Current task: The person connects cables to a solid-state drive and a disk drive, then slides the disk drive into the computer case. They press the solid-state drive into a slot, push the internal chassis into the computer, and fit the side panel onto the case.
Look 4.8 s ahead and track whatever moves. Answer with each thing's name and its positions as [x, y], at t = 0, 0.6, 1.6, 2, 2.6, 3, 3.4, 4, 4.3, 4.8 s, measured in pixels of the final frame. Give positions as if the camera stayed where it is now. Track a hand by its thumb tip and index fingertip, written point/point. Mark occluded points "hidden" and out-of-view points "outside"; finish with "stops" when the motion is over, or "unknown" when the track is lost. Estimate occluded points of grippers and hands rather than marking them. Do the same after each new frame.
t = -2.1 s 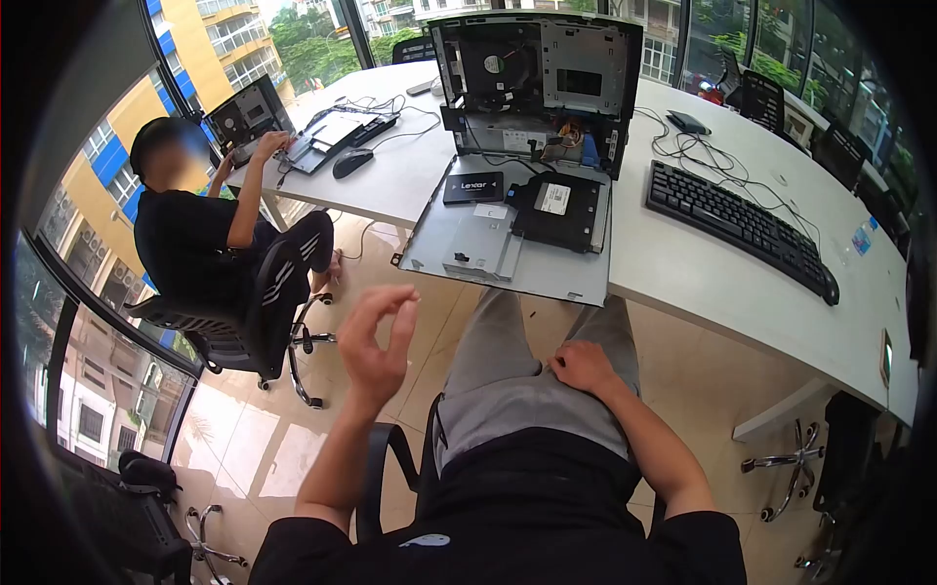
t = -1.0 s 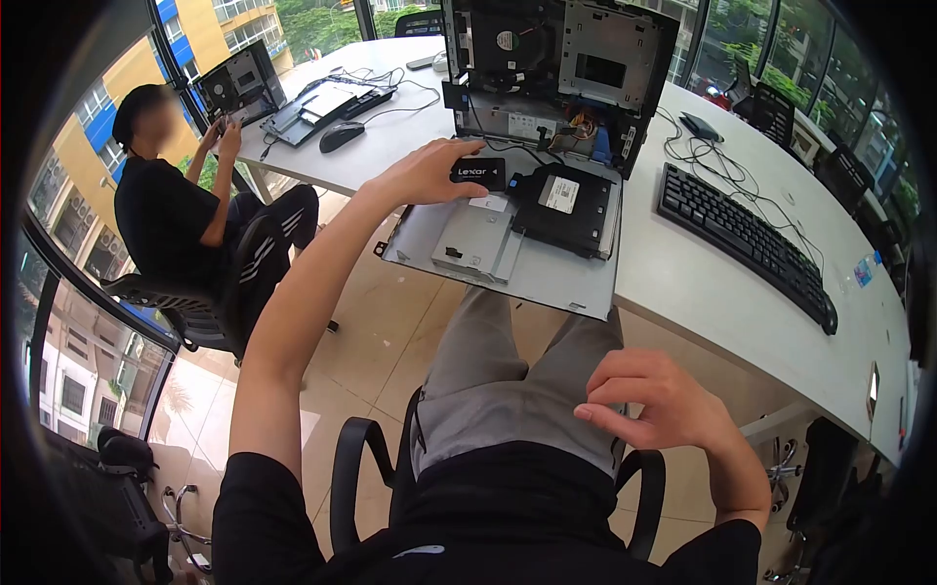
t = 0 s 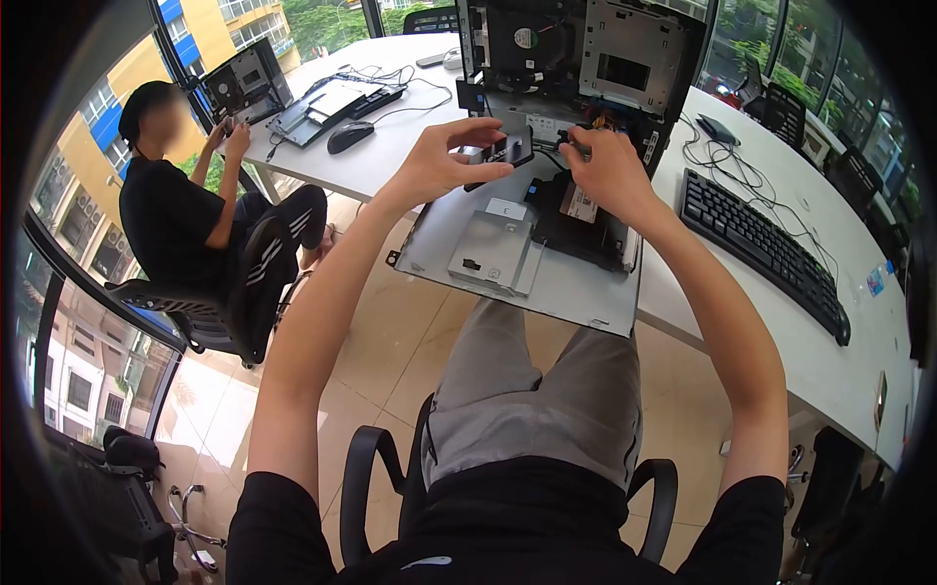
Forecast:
black Lexar solid-state drive: [498, 158] [503, 157] [507, 161] [507, 161] [509, 161] [511, 158] [512, 156] [516, 152] [514, 149] [494, 138]
left hand: [506, 171]/[499, 129] [503, 178]/[500, 130] [504, 185]/[506, 131] [506, 187]/[507, 135] [510, 186]/[510, 138] [516, 180]/[512, 139] [523, 177]/[513, 136] [526, 173]/[517, 127] [524, 169]/[506, 116] [505, 151]/[489, 107]
right hand: [564, 149]/[572, 140] [554, 137]/[553, 125] [553, 160]/[547, 142] [554, 162]/[549, 145] [559, 162]/[555, 148] [561, 146]/[553, 137] [564, 146]/[556, 139] [564, 142]/[556, 136] [576, 133]/[567, 120] [592, 157]/[581, 118]

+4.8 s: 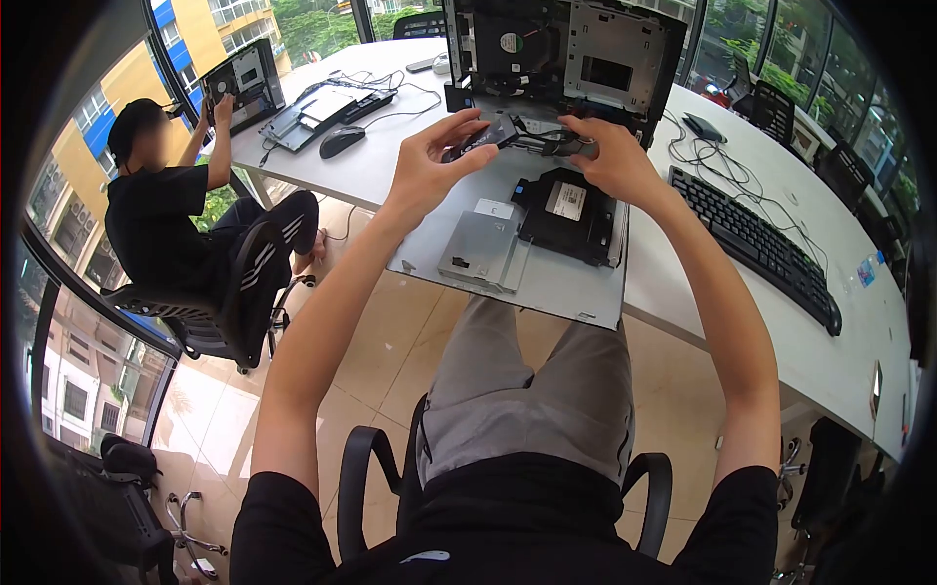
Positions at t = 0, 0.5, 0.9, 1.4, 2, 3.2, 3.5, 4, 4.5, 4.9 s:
black Lexar solid-state drive: [480, 140] [482, 135] [487, 138] [503, 140] [514, 148] stops
left hand: [491, 152]/[475, 111] [488, 146]/[475, 110] [498, 152]/[485, 112] [518, 159]/[505, 116] [528, 168]/[522, 123] [534, 177]/[523, 119] [533, 178]/[523, 119] unknown
right hand: [577, 157]/[565, 119] [579, 162]/[570, 144] [587, 166]/[579, 144] [577, 155]/[574, 136] [568, 157]/[563, 143] stops

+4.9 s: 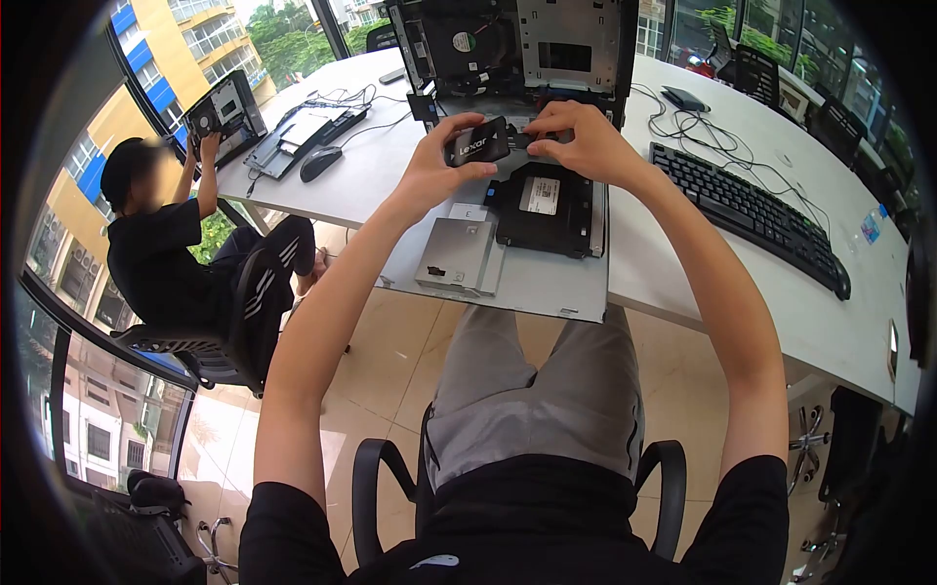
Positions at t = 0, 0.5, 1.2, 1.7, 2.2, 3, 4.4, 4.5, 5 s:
black Lexar solid-state drive: [479, 143] [482, 146] [484, 146] [485, 145] [487, 147] [471, 144] [484, 123] [484, 123] [481, 115]
multicolored power cable with black connector: [524, 140] [522, 141] [521, 141] [525, 140] [521, 143] [521, 125] [531, 121] stops
right hand: [534, 150]/[527, 133] [531, 153]/[528, 137] [533, 153]/[527, 137] [535, 154]/[530, 137] [536, 154]/[527, 140] [547, 129]/[535, 96] [564, 122]/[557, 111] stops

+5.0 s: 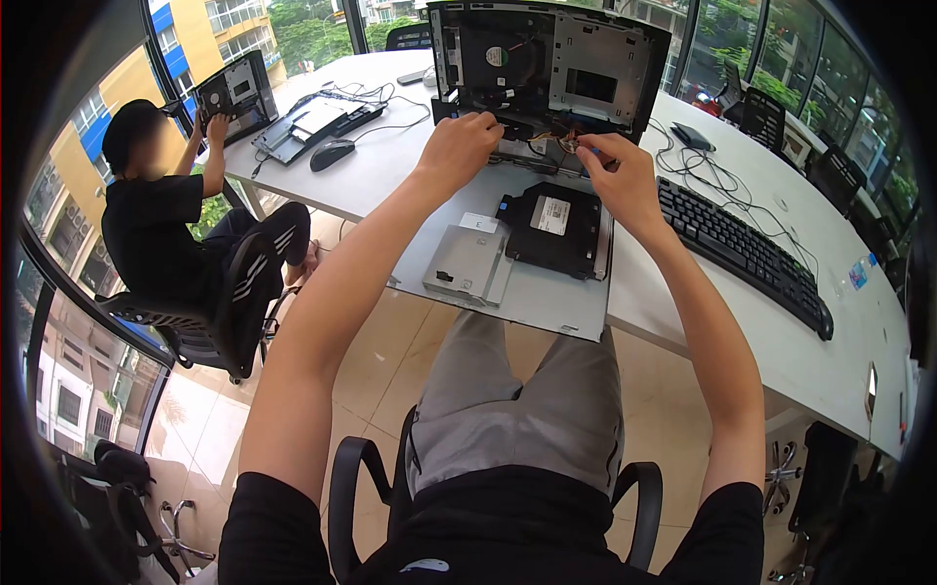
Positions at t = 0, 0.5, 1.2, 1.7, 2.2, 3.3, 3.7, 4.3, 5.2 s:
black optical disk drive with white label: [556, 228] [556, 228] [557, 228] [569, 220] [618, 126] [590, 75] stops
left hand: [484, 140]/[493, 134] [483, 141]/[489, 130] [508, 159]/[501, 121] [531, 133]/[521, 105] [532, 61]/[523, 28] [535, 84]/outside [536, 82]/outside unknown
right hand: [582, 151]/[579, 141] [565, 211]/[576, 175] [563, 282]/[578, 186] [576, 275]/[584, 178] [622, 190]/[636, 92] [596, 121]/[586, 48] [596, 121]/[587, 46] [594, 123]/[591, 47] [607, 120]/[609, 45]

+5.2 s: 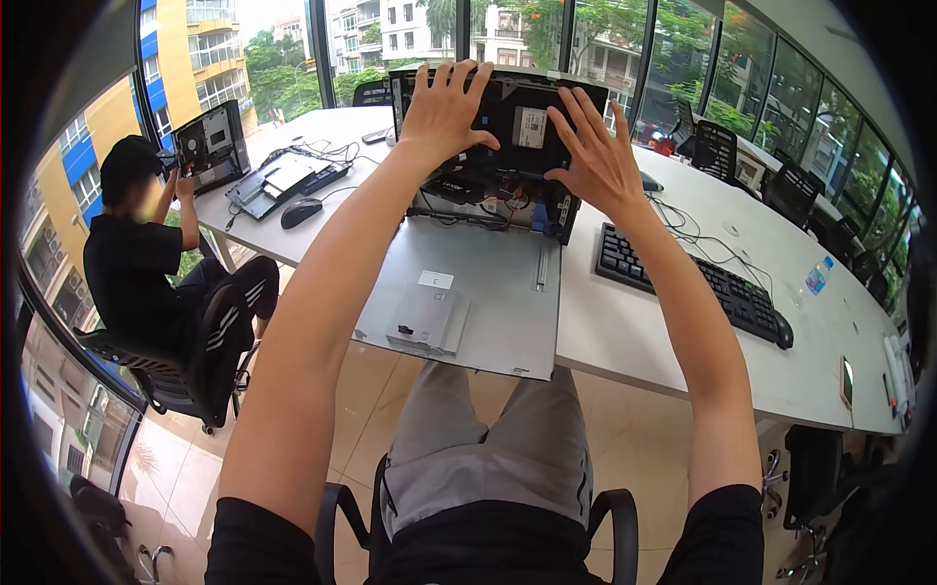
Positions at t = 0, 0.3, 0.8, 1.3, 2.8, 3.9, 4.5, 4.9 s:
black Lexar solid-state drive: [454, 187] [454, 187] [454, 187] [454, 187] [474, 227] [465, 233] [431, 243] [431, 247]
left hand: [495, 142]/[485, 65] [503, 143]/[485, 64] [507, 142]/[485, 66] [490, 133]/[490, 64] [468, 248]/[474, 228] [472, 256]/[449, 215] [443, 272]/[438, 217] [434, 276]/[443, 218]
right hand: [549, 177]/[549, 107] [567, 164]/[591, 99] [590, 133]/[609, 111] [577, 190]/[590, 164] [502, 235]/[499, 223] [498, 235]/[491, 222] [490, 245]/[482, 218] [480, 238]/[476, 225]

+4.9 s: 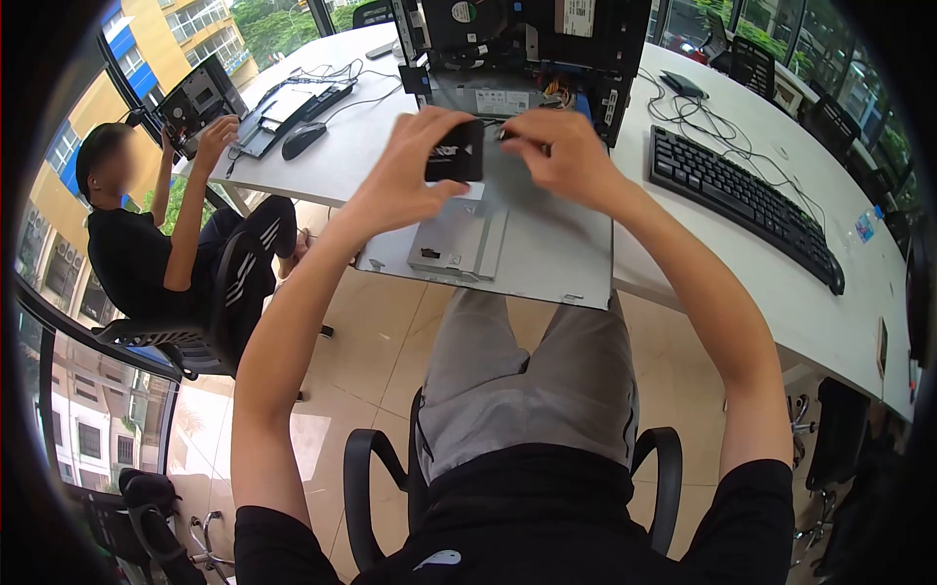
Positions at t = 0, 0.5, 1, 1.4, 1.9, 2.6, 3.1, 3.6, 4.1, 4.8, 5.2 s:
black Lexar solid-state drive: [454, 152] [420, 151] [450, 152] [455, 163] stops
black optical disk drive with white label: [584, 23] [584, 23] [584, 23] [584, 23] [588, 21] [581, 19] [575, 19] [560, 19] [551, 149] [550, 175] [552, 177]
left hand: [460, 186]/[466, 116] [432, 179]/[437, 115] [458, 180]/[464, 123] [481, 138]/[461, 96] [565, 9]/outside [551, 10]/outside [545, 9]/outside [520, 3]/outside [518, 115]/[505, 121] [520, 149]/[496, 140] [463, 174]/[456, 145]
right hand: [514, 137]/[509, 122] [531, 155]/[531, 135] [596, 124]/[594, 118] [654, 61]/[657, 48] [627, 29]/[643, 27] [630, 32]/[642, 29] [632, 33]/[638, 31] [642, 34]/[641, 32] [611, 119]/[622, 64] [567, 224]/[586, 141] [584, 235]/[606, 149]

